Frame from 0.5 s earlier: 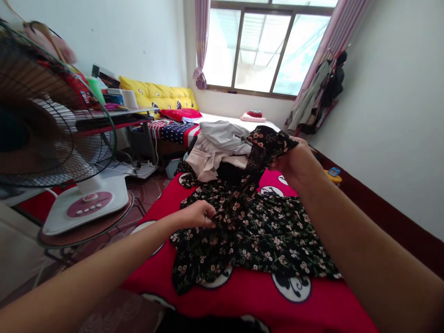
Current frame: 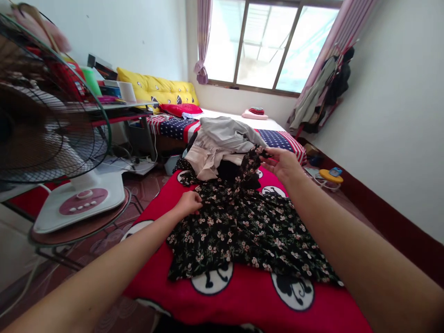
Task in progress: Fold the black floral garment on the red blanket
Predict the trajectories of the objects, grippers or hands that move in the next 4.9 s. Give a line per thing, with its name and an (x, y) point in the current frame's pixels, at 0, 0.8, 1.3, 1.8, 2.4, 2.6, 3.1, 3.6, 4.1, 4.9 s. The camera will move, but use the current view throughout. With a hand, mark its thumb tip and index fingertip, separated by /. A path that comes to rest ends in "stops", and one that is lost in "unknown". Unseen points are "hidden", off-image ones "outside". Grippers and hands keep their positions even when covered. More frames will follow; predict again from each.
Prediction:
black floral garment: (250, 229) (253, 231) (258, 226) (262, 228) (259, 230) (260, 227) (263, 229) (260, 230) (258, 237) (252, 234)
left hand: (201, 205)/(202, 204) (226, 203)/(229, 198) (213, 202)/(210, 198) (221, 216)/(221, 209) (220, 232)/(217, 229) (217, 243)/(215, 245) (225, 232)/(225, 223) (224, 219)/(226, 219) (216, 201)/(217, 203) (188, 179)/(188, 179)
right hand: (265, 150)/(268, 150) (272, 151)/(276, 155) (244, 250)/(235, 245) (238, 212)/(239, 212) (242, 215)/(244, 219) (238, 233)/(241, 236) (238, 229)/(240, 229) (242, 215)/(240, 216) (240, 201)/(239, 202) (241, 204)/(239, 204)

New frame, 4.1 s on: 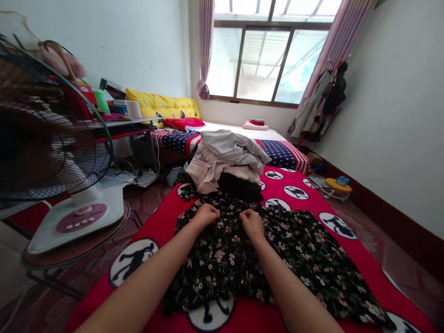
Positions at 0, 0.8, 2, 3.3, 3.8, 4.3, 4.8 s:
black floral garment: (262, 257) (256, 253) (241, 251) (244, 253) (247, 259) (270, 268) (267, 259)
left hand: (216, 215)/(218, 217) (189, 193)/(189, 192) (185, 247)/(199, 246) (179, 260)/(191, 266) (189, 244)/(202, 242) (222, 234)/(230, 227) (209, 229)/(214, 224)
right hand: (242, 215)/(241, 217) (243, 219)/(241, 219) (290, 216)/(284, 206) (339, 231)/(338, 234) (293, 237)/(290, 234) (221, 265)/(219, 247) (232, 233)/(230, 237)

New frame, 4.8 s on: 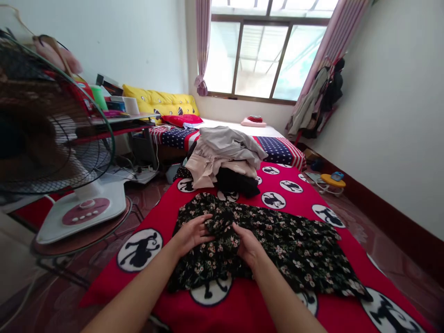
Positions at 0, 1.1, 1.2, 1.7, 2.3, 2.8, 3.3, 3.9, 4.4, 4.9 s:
black floral garment: (262, 245) (266, 248) (265, 248) (260, 245) (261, 246) (264, 246) (265, 248) (246, 244) (243, 244) (240, 243)
left hand: (208, 220)/(213, 216) (220, 215)/(217, 208) (219, 224)/(214, 210) (213, 196)/(211, 190) (226, 226)/(225, 210) (206, 203)/(212, 196) (195, 205)/(205, 205) (232, 216)/(234, 207) (231, 219)/(232, 209) (231, 220)/(232, 210)
right hand: (230, 223)/(228, 227) (235, 232)/(230, 228) (238, 239)/(234, 237) (236, 206)/(237, 209) (221, 226)/(226, 211) (228, 229)/(233, 214) (229, 229)/(233, 214) (232, 235)/(236, 219) (339, 262)/(348, 253) (336, 241)/(336, 232)

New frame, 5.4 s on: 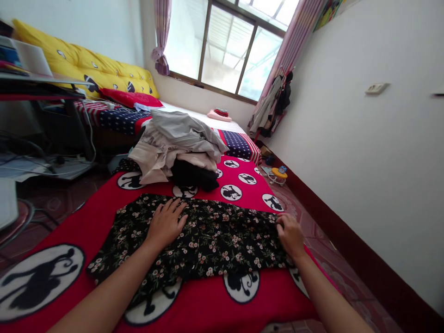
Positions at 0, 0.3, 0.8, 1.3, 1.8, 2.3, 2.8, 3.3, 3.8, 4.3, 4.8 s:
black floral garment: (196, 240) (197, 241) (203, 240) (163, 242) (160, 243) (163, 245) (165, 241) (164, 245) (162, 245) (166, 233) (136, 238)
left hand: (185, 215)/(186, 204) (186, 215)/(186, 205) (185, 216)/(187, 205) (137, 193)/(153, 191) (128, 224)/(123, 205) (135, 236)/(146, 224) (146, 264)/(154, 250) (162, 221)/(168, 205) (111, 319)/(139, 258) (121, 264)/(140, 256) (126, 185)/(143, 185)
right hand: (280, 224)/(276, 224) (278, 220)/(281, 223) (272, 221)/(274, 223) (175, 196)/(178, 193) (123, 236)/(130, 230) (198, 208)/(197, 203) (199, 194)/(199, 197) (193, 204)/(193, 200) (201, 281)/(190, 273) (203, 256)/(187, 240) (164, 259)/(160, 251)

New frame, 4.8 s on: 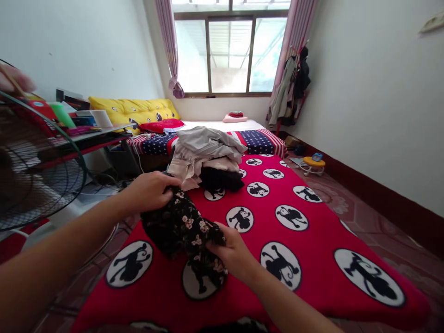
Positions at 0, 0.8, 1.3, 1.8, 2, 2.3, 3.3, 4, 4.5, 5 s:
black floral garment: (184, 229) (243, 242) (242, 241) (242, 240) (241, 239) (239, 234) (241, 238) (241, 236) (241, 239) (241, 233)
left hand: (171, 192)/(182, 191) (208, 213)/(211, 204) (216, 199)/(216, 193) (216, 241)/(214, 236) (220, 243)/(215, 236) (217, 236)/(213, 227) (217, 239)/(216, 236) (220, 207)/(221, 205) (223, 201)/(217, 196) (219, 219)/(211, 207)
right hand: (206, 244)/(202, 238) (288, 236)/(286, 234) (233, 212)/(230, 212) (226, 207)/(219, 197) (219, 215)/(210, 206) (234, 196)/(230, 194) (251, 198)/(249, 194) (255, 191)/(254, 194) (254, 198)/(258, 194) (263, 214)/(264, 215)

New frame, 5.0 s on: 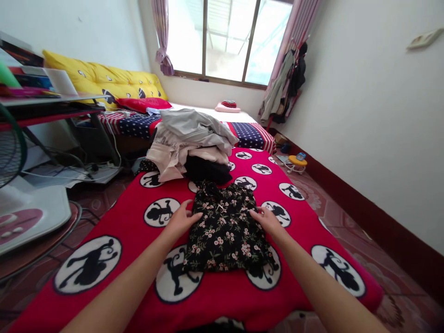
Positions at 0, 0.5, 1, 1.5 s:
black floral garment: (225, 228) (224, 233) (263, 253) (280, 132)
left hand: (203, 213)/(195, 200) (207, 245)/(198, 217) (236, 238)/(233, 213) (265, 127)/(265, 119)
right hand: (249, 210)/(250, 211) (238, 249)/(238, 236) (301, 244)/(286, 230) (291, 131)/(293, 130)

